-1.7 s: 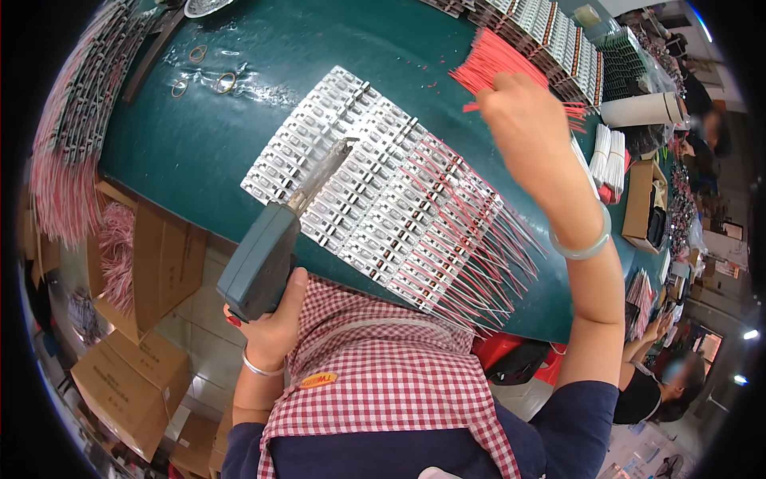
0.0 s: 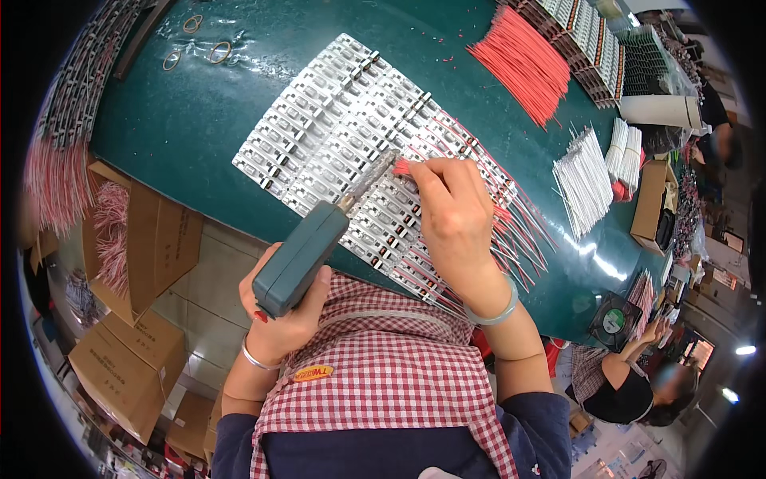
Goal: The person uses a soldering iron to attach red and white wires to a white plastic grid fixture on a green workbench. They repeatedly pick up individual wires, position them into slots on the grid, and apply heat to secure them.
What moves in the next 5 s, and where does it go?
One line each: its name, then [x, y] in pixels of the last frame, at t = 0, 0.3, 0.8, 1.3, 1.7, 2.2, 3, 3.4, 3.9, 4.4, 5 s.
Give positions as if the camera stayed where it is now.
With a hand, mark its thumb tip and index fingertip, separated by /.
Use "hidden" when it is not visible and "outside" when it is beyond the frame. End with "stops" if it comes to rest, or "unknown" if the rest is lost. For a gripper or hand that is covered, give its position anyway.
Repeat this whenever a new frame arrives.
dark green soldering gun: [316, 235] [307, 238] [307, 244] [313, 244] [300, 250] [302, 254] [300, 254] [298, 255] [307, 253] [292, 259] [300, 260]
small bunch of red wires: [403, 168] [404, 167] [398, 174] [396, 174] [395, 174] [391, 183] [388, 185] [389, 189] [390, 188] [384, 194] [382, 194]
left hand: [322, 273]/[315, 255] [319, 276]/[309, 254] [317, 279]/[307, 260] [317, 280]/[309, 263] [313, 285]/[300, 264] [312, 289]/[301, 270] [308, 291]/[301, 273] [309, 291]/[300, 273] [313, 289]/[302, 269] [303, 294]/[294, 276] [306, 294]/[298, 280]

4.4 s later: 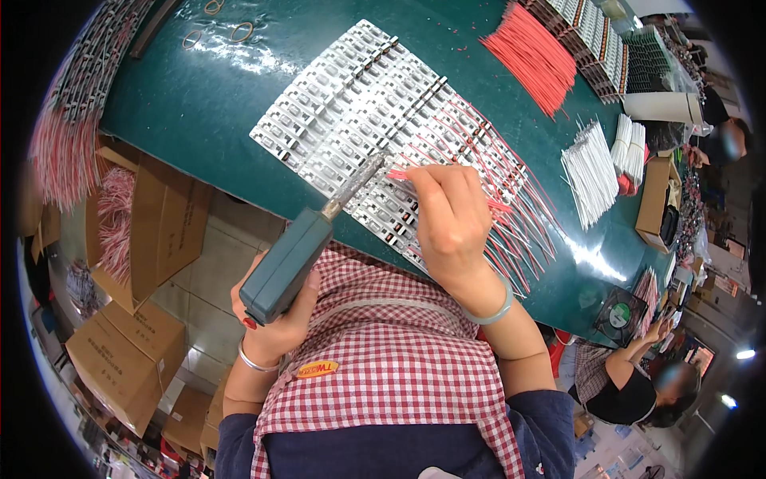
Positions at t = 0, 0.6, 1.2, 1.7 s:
right hand: [421, 195]/[418, 167] [417, 196]/[415, 170] [415, 200]/[412, 177] [409, 202]/[406, 178]

